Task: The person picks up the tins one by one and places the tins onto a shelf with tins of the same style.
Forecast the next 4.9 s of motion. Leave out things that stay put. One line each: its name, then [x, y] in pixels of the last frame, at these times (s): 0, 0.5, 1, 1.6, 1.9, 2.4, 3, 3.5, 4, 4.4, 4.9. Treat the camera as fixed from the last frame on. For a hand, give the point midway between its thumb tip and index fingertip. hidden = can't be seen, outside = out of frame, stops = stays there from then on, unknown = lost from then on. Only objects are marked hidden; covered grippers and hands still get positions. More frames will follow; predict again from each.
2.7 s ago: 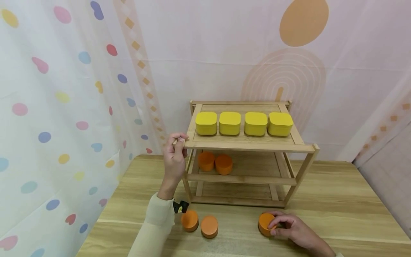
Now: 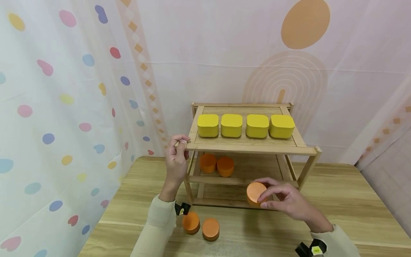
round orange tin: [256, 194] [255, 184] [249, 176] [243, 169] stops
right hand: [251, 203] [249, 191] [243, 182] [234, 173] [236, 171] [235, 172] [235, 170] [235, 171] [235, 171] [238, 169] [240, 173]

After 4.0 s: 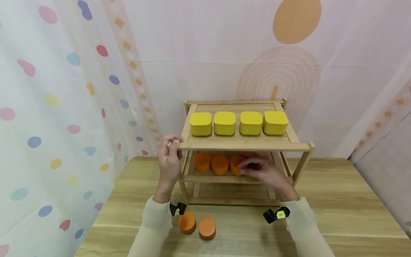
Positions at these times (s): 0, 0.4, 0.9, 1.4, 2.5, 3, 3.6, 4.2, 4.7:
right hand: [230, 170] [232, 167] [235, 172] [233, 187] [214, 218] [210, 221] [203, 226] [200, 231] [201, 233]

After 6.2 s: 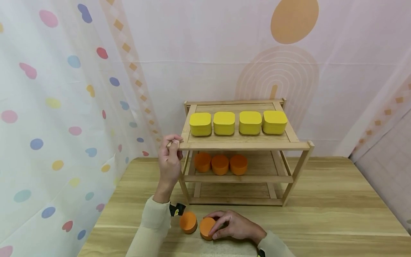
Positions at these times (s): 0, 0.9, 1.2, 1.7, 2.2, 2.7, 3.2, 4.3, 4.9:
round orange tin: [208, 228] [208, 229] [208, 229] [211, 227] [215, 224] [221, 218] [228, 211] [243, 195] [252, 185]
right hand: [203, 234] [202, 232] [202, 232] [205, 230] [209, 228] [216, 224] [223, 218] [237, 204] [245, 193]

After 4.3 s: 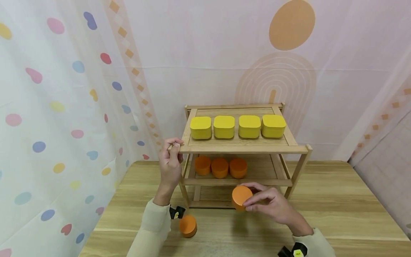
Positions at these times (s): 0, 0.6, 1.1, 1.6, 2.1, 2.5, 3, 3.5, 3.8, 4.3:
round orange tin: [242, 198] [251, 187] [256, 179] [257, 172] [257, 169] stops
right hand: [236, 206] [245, 196] [249, 187] [248, 178] [246, 174] stops

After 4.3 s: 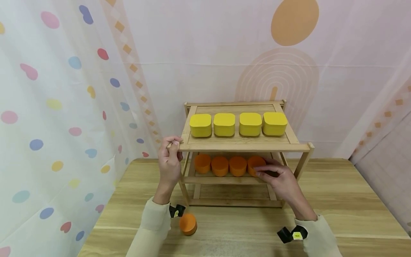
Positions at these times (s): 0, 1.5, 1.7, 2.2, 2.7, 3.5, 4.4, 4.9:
right hand: [246, 172] [242, 171] [236, 174] [214, 199] [202, 214] [192, 221] [181, 231] [181, 231]

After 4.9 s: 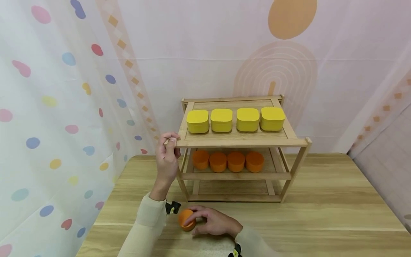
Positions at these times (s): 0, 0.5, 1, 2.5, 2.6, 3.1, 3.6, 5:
round orange tin: [187, 220] [188, 223] [188, 225] [189, 224] [189, 224] [191, 222] [197, 217] [216, 206]
right hand: [179, 227] [180, 228] [181, 229] [182, 224] [182, 224] [185, 222] [192, 219] [211, 210]

